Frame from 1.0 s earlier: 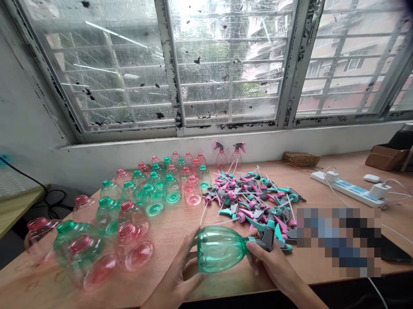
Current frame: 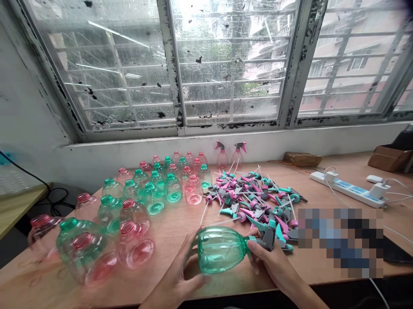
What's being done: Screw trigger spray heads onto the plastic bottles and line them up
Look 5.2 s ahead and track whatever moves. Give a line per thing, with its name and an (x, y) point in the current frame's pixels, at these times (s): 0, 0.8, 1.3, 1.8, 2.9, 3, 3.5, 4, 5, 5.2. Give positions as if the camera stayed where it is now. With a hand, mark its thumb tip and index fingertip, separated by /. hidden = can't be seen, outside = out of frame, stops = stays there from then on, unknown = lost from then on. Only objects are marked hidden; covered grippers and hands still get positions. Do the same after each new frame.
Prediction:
left hand: (208, 276)/(203, 230) (208, 270)/(203, 228) (206, 267)/(198, 225) (205, 267)/(201, 228) (205, 267)/(201, 228) (205, 265)/(201, 227) (206, 270)/(197, 227) (206, 272)/(197, 227) (207, 273)/(201, 228) (206, 267)/(197, 225)
right hand: (247, 239)/(248, 243) (245, 241)/(251, 255) (245, 241)/(249, 246) (244, 242)/(248, 249) (245, 241)/(251, 251) (245, 241)/(250, 250) (244, 242)/(247, 247) (244, 242)/(247, 248) (244, 243)/(245, 246) (245, 243)/(245, 245)

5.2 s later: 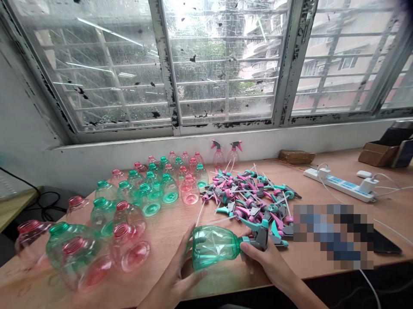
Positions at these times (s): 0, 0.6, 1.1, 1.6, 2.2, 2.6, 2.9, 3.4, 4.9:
left hand: (202, 268)/(193, 226) (204, 275)/(196, 228) (203, 275)/(199, 231) (203, 277)/(193, 228) (201, 271)/(191, 226) (203, 273)/(196, 230) (201, 269)/(192, 227) (204, 272)/(199, 229) (203, 272)/(194, 226)
right hand: (240, 242)/(242, 243) (240, 242)/(244, 250) (240, 241)/(244, 247) (241, 240)/(247, 252) (241, 241)/(244, 248) (239, 242)/(241, 243) (239, 242)/(242, 246) stops

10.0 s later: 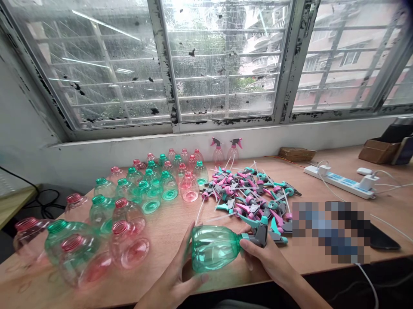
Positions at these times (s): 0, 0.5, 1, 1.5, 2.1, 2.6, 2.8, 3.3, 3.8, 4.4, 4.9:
green plastic bottle: (214, 248) (214, 248) (214, 249) (216, 248) (216, 246) (215, 246) (214, 248) (214, 244) (215, 246) (217, 256) (219, 252)
teal and grey spray head: (257, 233) (257, 233) (257, 232) (258, 232) (257, 232) (257, 232) (257, 233) (257, 233) (257, 234) (260, 233) (264, 242)
left hand: (203, 274)/(191, 225) (202, 270)/(194, 224) (201, 272)/(190, 223) (203, 275)/(194, 225) (203, 270)/(192, 223) (203, 271)/(194, 224) (196, 259)/(196, 225) (201, 263)/(196, 223) (200, 262)/(194, 222) (201, 289)/(199, 230) (208, 296)/(200, 231)
right hand: (239, 239)/(241, 241) (239, 240)/(240, 241) (239, 240)/(241, 243) (240, 238)/(242, 240) (240, 238)/(243, 244) (240, 238)/(243, 244) (239, 238)/(242, 243) (239, 238)/(242, 240) (240, 240)/(243, 240) (243, 237)/(247, 251) (246, 241)/(247, 254)

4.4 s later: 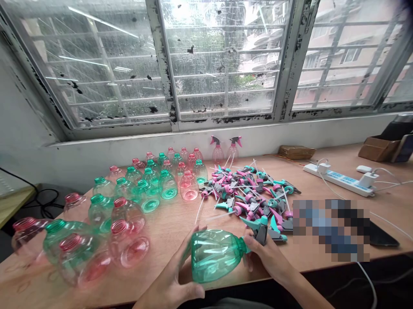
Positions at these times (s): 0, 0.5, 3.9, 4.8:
green plastic bottle: (216, 255) (218, 251) (208, 157) (207, 158)
teal and grey spray head: (259, 232) (263, 240) (205, 143) (204, 143)
pink plastic bottle: (197, 154) (197, 154) (197, 154) (197, 146)
left hand: (200, 288)/(198, 229) (207, 295)/(199, 230) unknown
right hand: (242, 236)/(247, 249) (245, 239)/(246, 252) (203, 159)/(203, 154) (203, 147)/(203, 146)

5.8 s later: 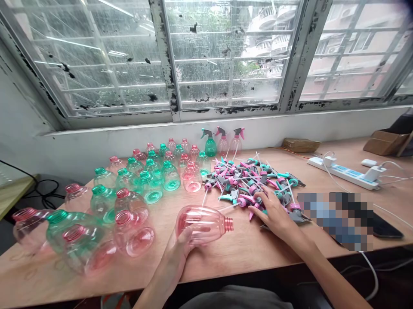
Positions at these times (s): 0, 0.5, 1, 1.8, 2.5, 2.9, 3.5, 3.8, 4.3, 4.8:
pink plastic bottle: (202, 226) (196, 215) (201, 217) (198, 216) (220, 242) (221, 240) (222, 239) (222, 241) stops
pink and grey spray head: (254, 203) (285, 197) (299, 195) (240, 211) (264, 243) stops
left hand: (191, 223)/(192, 209) (184, 213)/(192, 209) (192, 215)/(196, 210) (191, 217)/(194, 209) (219, 271)/(201, 214) (216, 261)/(204, 213) (219, 269)/(205, 213) (212, 270)/(206, 217) (211, 272)/(203, 219) (210, 274)/(201, 217)
right hand: (252, 205)/(252, 200) (290, 194)/(293, 190) (314, 192)/(320, 190) (244, 227)/(238, 220) (250, 241)/(245, 234) (247, 240)/(248, 237) (249, 235)/(249, 231) (248, 239)/(247, 232) stops

